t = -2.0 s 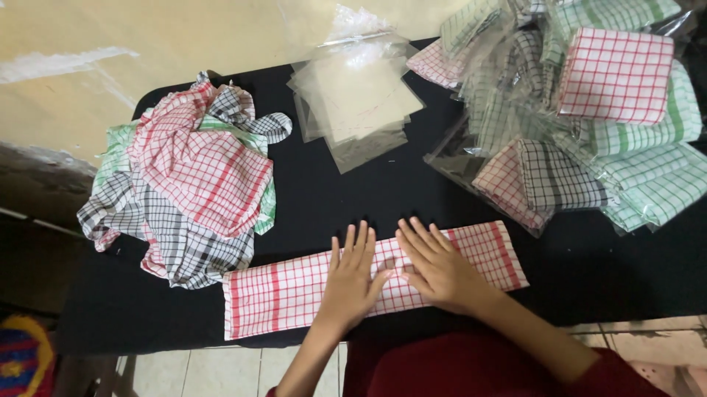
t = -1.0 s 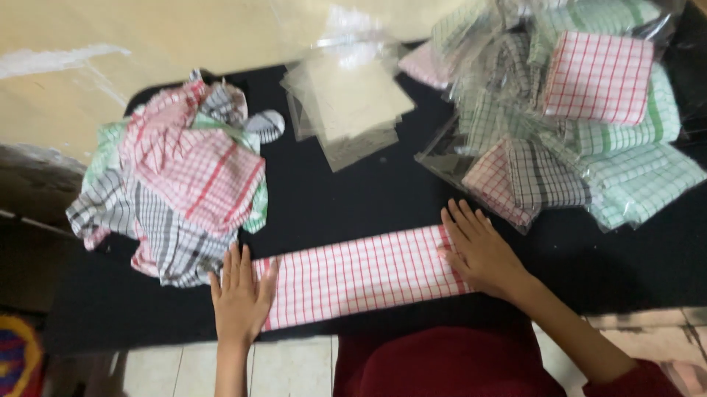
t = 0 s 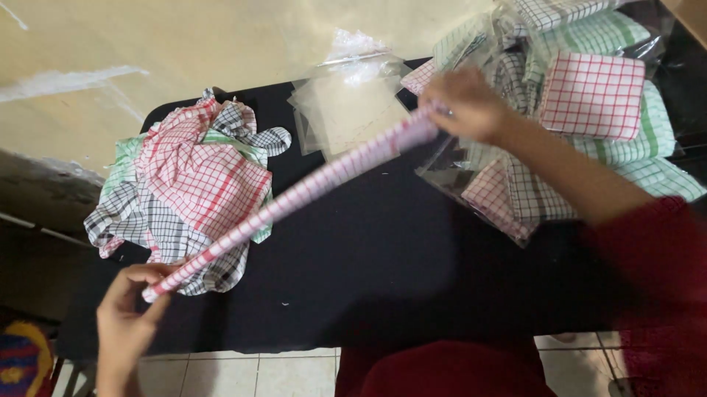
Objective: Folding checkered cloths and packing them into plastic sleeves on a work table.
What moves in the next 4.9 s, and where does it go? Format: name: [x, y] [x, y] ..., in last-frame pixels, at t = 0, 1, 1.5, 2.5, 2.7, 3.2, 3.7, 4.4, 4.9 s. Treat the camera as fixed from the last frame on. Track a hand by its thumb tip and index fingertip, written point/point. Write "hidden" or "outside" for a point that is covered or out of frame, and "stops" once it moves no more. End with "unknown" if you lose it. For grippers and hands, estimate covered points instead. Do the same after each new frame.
red and white checkered cloth: [298, 196] [366, 228] [363, 227] [378, 218] [378, 219] [377, 217] [379, 219] [380, 215] [385, 216]
left hand: [174, 291]/[168, 285] [333, 339]/[339, 307] [310, 327]/[315, 316] [339, 285]/[344, 285] [343, 276]/[337, 287] [342, 274]/[336, 275] [358, 296]/[369, 257] [368, 294]/[376, 280] [378, 252]/[383, 252]
right hand: [428, 120]/[425, 122] [388, 161]/[378, 142] [387, 212]/[355, 199] [381, 277]/[366, 280] [384, 274]/[374, 270] [370, 327]/[356, 281] [376, 322]/[360, 283] [405, 301]/[386, 261] [403, 278]/[411, 274]

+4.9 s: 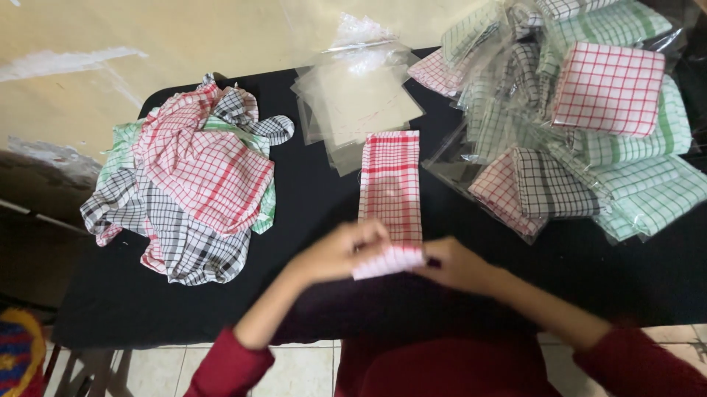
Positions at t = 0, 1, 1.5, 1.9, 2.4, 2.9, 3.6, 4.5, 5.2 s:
red and white checkered cloth: [390, 210] [389, 198] stops
left hand: [382, 246]/[388, 246] [369, 221]/[361, 221] [366, 222]/[354, 217] [370, 223]/[365, 207] [396, 261]/[385, 201] [396, 249]/[400, 232] [371, 183]/[365, 181] [367, 192]/[350, 182] [391, 204]/[384, 175]
right hand: [406, 273]/[415, 269] [415, 233]/[424, 208] [415, 223]/[416, 189] [394, 248]/[395, 204] [402, 246]/[398, 201] [436, 245]/[416, 206] [416, 202]/[418, 192] [386, 205]/[385, 170] [393, 205]/[399, 169]

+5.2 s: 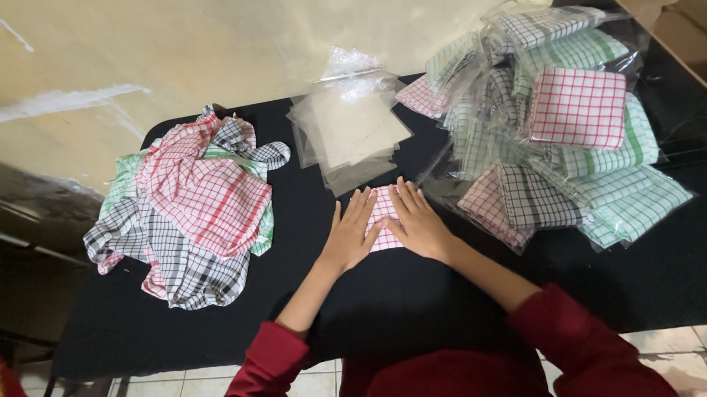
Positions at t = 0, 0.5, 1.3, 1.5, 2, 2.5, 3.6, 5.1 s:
red and white checkered cloth: [384, 217] [383, 219] [388, 218] [384, 221] [384, 221] [384, 221] [384, 221] [412, 195]
clear plastic sleeve: hidden [354, 128] [345, 127] [360, 128] [388, 153] [389, 207] [389, 201] [325, 191]
left hand: [384, 223]/[376, 195] [357, 175]/[357, 162] [355, 146]/[347, 144] [366, 157]/[359, 155] [325, 175]/[367, 166] [354, 186]/[381, 172] [370, 190]/[384, 179] [316, 187]/[317, 176]
right hand: [387, 223]/[391, 189] [387, 224]/[392, 190] [394, 202]/[406, 161] [389, 184]/[403, 149] [386, 180]/[383, 178] [396, 243]/[400, 237] [390, 131]/[383, 138] [415, 186]/[414, 173]

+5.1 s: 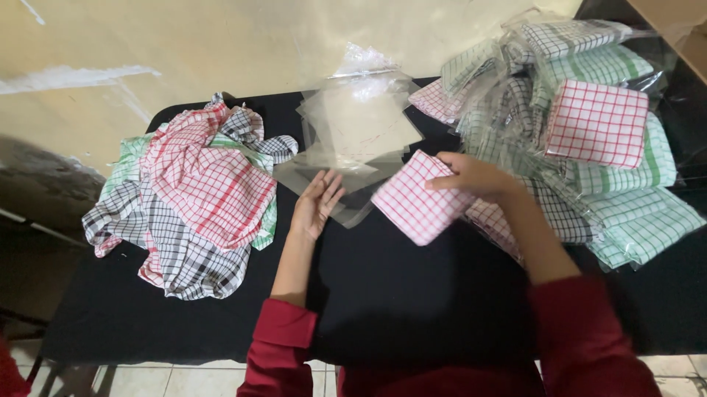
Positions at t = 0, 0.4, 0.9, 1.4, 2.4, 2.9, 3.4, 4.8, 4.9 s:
red and white checkered cloth: [422, 198] [402, 201] [396, 194] [399, 183] [394, 185] [388, 181] [377, 182] [378, 195] [378, 195]
clear plastic sleeve: [331, 187] [331, 183] [333, 185] [340, 178] [353, 182] [351, 174] [367, 185] [397, 201] [399, 201]
left hand: [323, 182]/[324, 172] [328, 179]/[331, 168] [335, 179]/[335, 164] [350, 187]/[339, 164] [376, 190]/[363, 171] [384, 191]/[369, 169] [397, 195]/[393, 179] [413, 237]/[433, 248] [390, 200]/[398, 199]
right hand: [425, 189]/[425, 176] [406, 187]/[411, 183] [407, 182]/[404, 185] [410, 176]/[408, 177] [403, 186]/[409, 179] [406, 188]/[422, 171] [403, 188]/[417, 178] [453, 165]/[443, 169] [429, 180]/[413, 164]

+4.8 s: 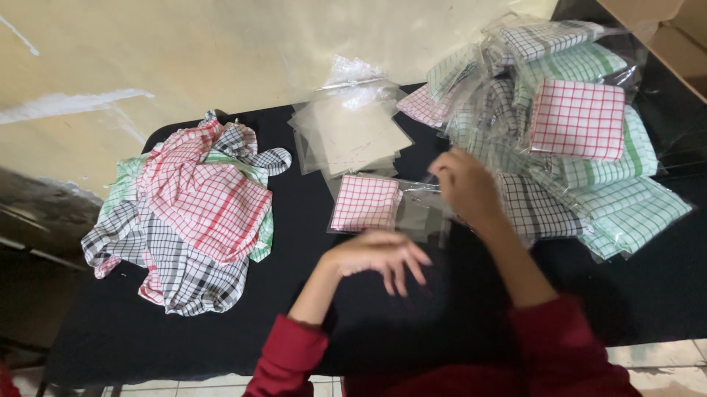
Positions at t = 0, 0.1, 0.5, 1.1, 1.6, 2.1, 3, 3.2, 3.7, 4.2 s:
red and white checkered cloth: [366, 204] [366, 204] [368, 204] [369, 207] [361, 223] [358, 233] [484, 149] [553, 145] [504, 179] [504, 179]
clear plastic sleeve: [387, 207] [389, 207] [389, 209] [389, 211] [378, 218] [371, 221] [491, 144] [555, 136] [507, 170] [507, 170]
left hand: [403, 242]/[424, 252] [380, 208]/[388, 206] [378, 209]/[372, 184] [377, 202]/[372, 183] [342, 191]/[333, 179] [349, 213]/[345, 209] [372, 201]/[369, 186] [368, 200]/[368, 188] [354, 197]/[353, 185] [253, 206]/[247, 206]
right hand: [440, 169]/[430, 174] [417, 185]/[401, 170] [366, 237]/[377, 196] [367, 237]/[379, 200] [377, 248]/[367, 211] [392, 236]/[375, 205] [514, 145]/[523, 127] [588, 151]/[624, 121] [554, 157]/[598, 124] [414, 221]/[409, 218]

